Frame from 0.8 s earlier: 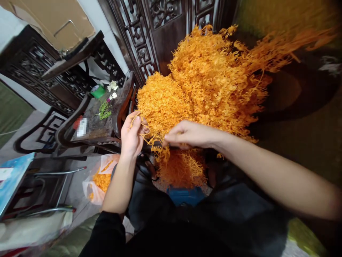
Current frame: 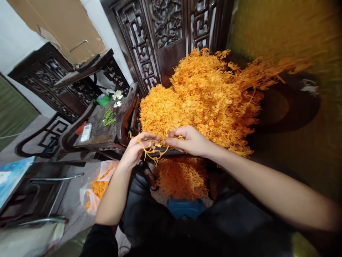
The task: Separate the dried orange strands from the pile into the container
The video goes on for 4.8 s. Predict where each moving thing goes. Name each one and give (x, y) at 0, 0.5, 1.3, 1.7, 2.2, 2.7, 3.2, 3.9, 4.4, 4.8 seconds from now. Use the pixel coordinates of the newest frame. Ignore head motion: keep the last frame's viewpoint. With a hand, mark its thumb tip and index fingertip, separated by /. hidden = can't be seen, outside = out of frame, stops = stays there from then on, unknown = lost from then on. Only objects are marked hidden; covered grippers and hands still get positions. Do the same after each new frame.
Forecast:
thin branching orange sprig: (152, 148) (171, 165) (165, 143) (159, 147) (158, 143) (166, 154) (157, 146) (161, 142) (164, 147) (157, 141)
left hand: (150, 143)/(154, 136) (165, 147)/(168, 149) (161, 135)/(152, 138) (159, 131)/(148, 134) (153, 124)/(157, 122) (167, 131)/(165, 129) (158, 132)/(155, 127) (162, 137)/(162, 135) (170, 142)/(167, 142) (161, 140)/(163, 134)
right hand: (163, 142)/(174, 148) (171, 164)/(172, 161) (168, 130)/(178, 139) (165, 138)/(174, 146) (169, 137)/(162, 134) (163, 139)/(173, 149) (164, 146)/(158, 147) (162, 139)/(165, 138) (171, 126)/(172, 130) (182, 119)/(177, 115)

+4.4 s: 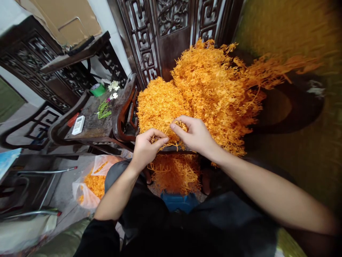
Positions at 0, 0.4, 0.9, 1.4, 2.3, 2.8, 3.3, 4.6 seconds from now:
thin branching orange sprig: (163, 143) (156, 138) (153, 139) (164, 144) (146, 149) (154, 146) (154, 144) (149, 141)
left hand: (169, 139)/(166, 139) (160, 136)/(162, 130) (154, 133)/(156, 125) (164, 135)/(165, 133) (151, 128)/(150, 129) (161, 135)/(153, 127) (158, 128)/(148, 122) (153, 128)/(142, 116)
right hand: (171, 122)/(172, 126) (184, 115)/(179, 111) (174, 132)/(171, 133) (162, 130)/(174, 140) (171, 123)/(170, 130) (159, 146)/(164, 151) (170, 127)/(165, 125) (165, 131)/(160, 124)

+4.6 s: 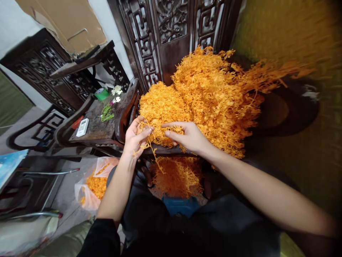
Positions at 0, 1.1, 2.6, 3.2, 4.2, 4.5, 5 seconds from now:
thin branching orange sprig: (149, 143) (135, 155) (164, 149) (169, 150) hidden hidden hidden
left hand: (153, 131)/(143, 119) (148, 145)/(140, 133) (160, 146)/(166, 146) (168, 148)/(161, 154) (167, 159)/(170, 158) (179, 170)/(178, 161) (191, 171)/(189, 165)

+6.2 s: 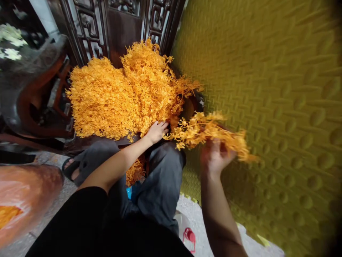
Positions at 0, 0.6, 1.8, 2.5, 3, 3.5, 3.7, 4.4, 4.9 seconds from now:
bunch of long orange stems: (208, 133) (169, 127) (170, 205) (157, 206) (145, 208) stops
bushy orange flower sprig: hidden hidden (71, 128) (92, 137) (105, 142) (115, 119) (115, 118) (116, 120) (100, 128)
left hand: (166, 133)/(168, 131) (158, 131)/(157, 119) (61, 131)/(63, 121) unknown
right hand: (213, 137)/(219, 131) (169, 124)/(168, 113) (178, 209)/(176, 199) unknown

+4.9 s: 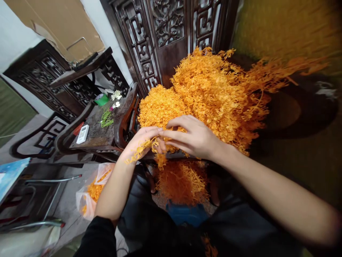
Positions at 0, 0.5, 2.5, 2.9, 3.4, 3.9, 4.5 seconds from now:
bushy orange flower sprig: (155, 146) (162, 140) (144, 132) (150, 138) (143, 137) (162, 139) (160, 143)
left hand: (164, 128)/(163, 139) (165, 128)/(158, 124) (154, 119)/(150, 121) (156, 119)/(152, 122) (147, 119)/(144, 122) (171, 137)/(166, 141) (170, 146)/(166, 150)
right hand: (170, 141)/(162, 133) (163, 133)/(167, 130) (225, 80)/(220, 92) (189, 112)/(191, 119) (185, 114)/(197, 125) (171, 130)/(172, 133) (165, 143)/(159, 144)

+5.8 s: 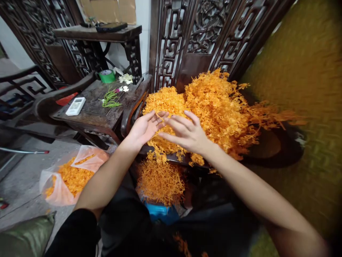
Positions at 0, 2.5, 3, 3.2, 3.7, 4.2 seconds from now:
bushy orange flower sprig: (160, 139) (180, 139) (172, 138) (174, 138) (178, 135) (185, 133)
left hand: (158, 111)/(163, 113) (179, 139)/(175, 143) (171, 138)/(170, 135) (171, 139)/(171, 135) (185, 131)/(180, 126) (188, 133)/(190, 119)
right hand: (172, 128)/(169, 124) (185, 128)/(179, 128) (204, 116)/(193, 120) (191, 124)/(186, 128) (212, 116)/(209, 120) (190, 132)/(185, 123)

